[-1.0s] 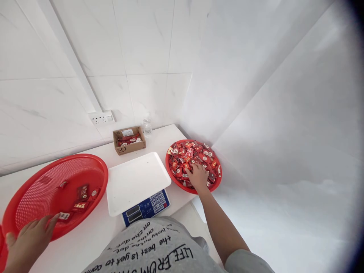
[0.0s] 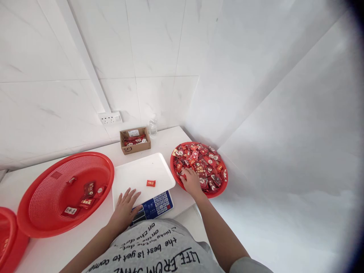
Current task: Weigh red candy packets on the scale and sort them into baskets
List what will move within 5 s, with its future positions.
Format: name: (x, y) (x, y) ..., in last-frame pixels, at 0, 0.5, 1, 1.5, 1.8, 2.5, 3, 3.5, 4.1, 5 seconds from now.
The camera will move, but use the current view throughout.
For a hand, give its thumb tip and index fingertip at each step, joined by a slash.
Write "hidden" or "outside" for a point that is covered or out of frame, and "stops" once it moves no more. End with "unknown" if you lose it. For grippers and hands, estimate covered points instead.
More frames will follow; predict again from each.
red candy packet with round white logo: hidden hidden (199, 163) (160, 170) (152, 175) (149, 171) (149, 171) (146, 169) (138, 176) (138, 176)
red candy packet with white dots: hidden hidden hidden (151, 181) (135, 185) (133, 184) (131, 182) (131, 180) (131, 180) hidden
left hand: (139, 204)/(140, 194) (136, 202)/(138, 195) (138, 198)/(140, 192) (156, 184)/(151, 174) (144, 182)/(143, 183) (134, 190)/(132, 180) (145, 198)/(147, 184) (146, 196)/(151, 187) (139, 190)/(142, 182) (151, 188)/(150, 175)
right hand: (183, 176)/(181, 170) (189, 170)/(186, 167) (200, 162)/(199, 160) (163, 171)/(161, 171) (153, 175)/(151, 178) (159, 182)/(159, 167) (156, 181)/(151, 174) (153, 170)/(149, 169) (157, 181)/(154, 178) (154, 183)/(153, 176)

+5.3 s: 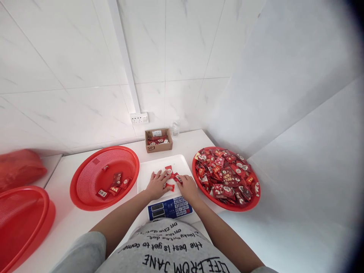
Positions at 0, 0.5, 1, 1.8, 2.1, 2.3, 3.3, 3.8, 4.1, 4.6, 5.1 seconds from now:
red candy packet with white dots: hidden hidden hidden hidden (160, 182) (159, 182) (163, 174) stops
left hand: (172, 188)/(171, 175) (172, 191)/(172, 177) (171, 191)/(170, 175) (172, 190)/(170, 176) (162, 185)/(161, 174) (155, 183)/(157, 178) (162, 175)/(164, 171) (174, 191)/(172, 176) (172, 191)/(171, 174) (163, 192)/(162, 179) (164, 189)/(163, 175)
right hand: (178, 181)/(178, 177) (174, 183)/(173, 175) (171, 186)/(169, 179) (176, 190)/(174, 180) (176, 190)/(174, 180) (175, 191)/(172, 182) (174, 190)/(172, 181) (178, 186)/(175, 179) (176, 188)/(173, 180) (169, 192)/(167, 181) (171, 192)/(168, 182)

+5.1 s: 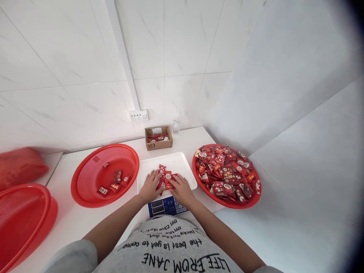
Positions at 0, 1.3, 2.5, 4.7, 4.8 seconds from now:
red plastic mesh basket: (24, 224) (24, 224) (24, 224) (101, 162) (109, 164)
red candy packet with white label: hidden (162, 187) hidden (155, 185) (155, 185)
left hand: (164, 187)/(163, 173) (161, 187)/(161, 171) (175, 188)/(177, 177) (94, 185)/(93, 189) (94, 185)/(93, 187)
right hand: (171, 190)/(168, 180) (174, 188)/(172, 178) (197, 179)/(194, 175) stops

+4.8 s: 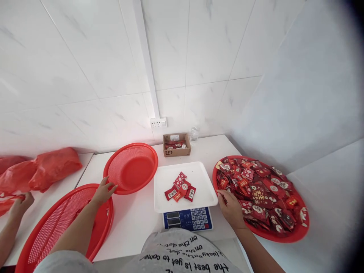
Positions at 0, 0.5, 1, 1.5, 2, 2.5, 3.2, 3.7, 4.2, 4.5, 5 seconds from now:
small bright red candy packet: (177, 196) (177, 196) (177, 196) (177, 196) (168, 178) (140, 158) (149, 165) (149, 165) hidden hidden hidden
red candy packet with round white logo: (184, 187) (184, 187) (184, 187) (184, 187) (184, 187) (184, 187) (186, 185) (187, 184) (155, 170) (139, 163) (139, 163)
red candy packet with white dots: (180, 179) (180, 179) (180, 179) (180, 179) (180, 179) (180, 179) (182, 181) (183, 184) (145, 171) (129, 166) (129, 166)
red candy packet with white label: (171, 193) (171, 193) (171, 193) (171, 193) (164, 179) (138, 159) hidden hidden hidden hidden hidden
red candy packet with white label: (191, 193) (191, 193) (191, 193) (191, 193) (191, 193) (191, 193) (196, 194) (190, 187) (161, 174) (146, 168) (146, 168)
left hand: (116, 185)/(115, 186) (123, 191)/(112, 181) (123, 190)/(123, 184) (175, 198)/(174, 183) (168, 176)/(167, 175) (141, 157)/(140, 157) (201, 200)/(198, 186) (187, 188)/(191, 187) (148, 163)/(143, 157) (159, 180)/(155, 169) (157, 170)/(146, 159)
right hand: (219, 194)/(216, 191) (220, 195)/(216, 191) (219, 194)/(216, 191) (220, 193)/(216, 190) (220, 193)/(216, 190) (220, 194)/(215, 190) (220, 193)/(216, 190) (220, 193)/(216, 190) (220, 193)/(216, 189) (220, 191)/(216, 187) (224, 189)/(222, 183)

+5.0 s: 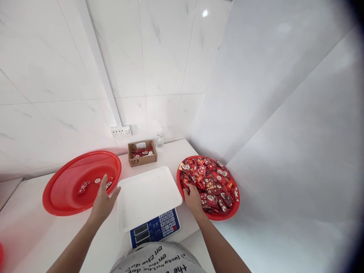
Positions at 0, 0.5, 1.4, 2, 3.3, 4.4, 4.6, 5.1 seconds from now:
long yellow snack packet: (183, 167) (182, 167) (190, 184) (190, 178) (142, 196) (138, 195) stops
red candy packet with dark center: hidden hidden hidden hidden (179, 183) (158, 206) stops
left hand: (118, 185)/(105, 174) (130, 201)/(125, 188) (131, 201)/(128, 189) (135, 201)/(133, 190) (141, 201)/(134, 190) (142, 219)/(144, 205) (139, 219)/(143, 206) (138, 215)/(142, 205)
right hand: (186, 189)/(184, 184) (187, 176)/(185, 172) (190, 185)/(187, 183) (197, 183)/(198, 187) (177, 182)/(180, 176) (186, 171)/(187, 161) (185, 170)/(186, 158) (187, 169)/(184, 170)

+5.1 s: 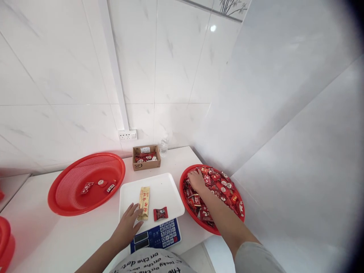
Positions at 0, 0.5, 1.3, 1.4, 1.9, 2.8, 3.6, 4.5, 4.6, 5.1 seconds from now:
red and white candy packet: hidden (192, 180) (153, 203) (145, 201) (144, 209) (142, 215) (142, 218) (144, 220) (148, 218) (162, 213)
dark red candy packet: hidden (197, 176) (159, 206) (159, 207) (156, 207) (160, 199) (157, 196) stops
dark red candy packet: hidden hidden (167, 206) (167, 206) (166, 207) (169, 204) (174, 203) (170, 205) (171, 210) (170, 222)
left hand: (139, 221)/(144, 211) (144, 220)/(147, 210) (152, 204)/(150, 208) (145, 202)/(143, 206) (143, 209)/(139, 211) (141, 214)/(140, 212) (142, 215)/(140, 214) (145, 217)/(143, 215) (150, 217)/(147, 217) (157, 211)/(158, 209)
right hand: (191, 177)/(187, 178) (197, 178)/(196, 181) (164, 202)/(165, 207) (167, 201)/(167, 206) (167, 202)/(166, 206) (168, 195)/(170, 202) (176, 197)/(177, 202) (173, 200)/(173, 201) (174, 204)/(173, 204) (162, 211)/(165, 216)

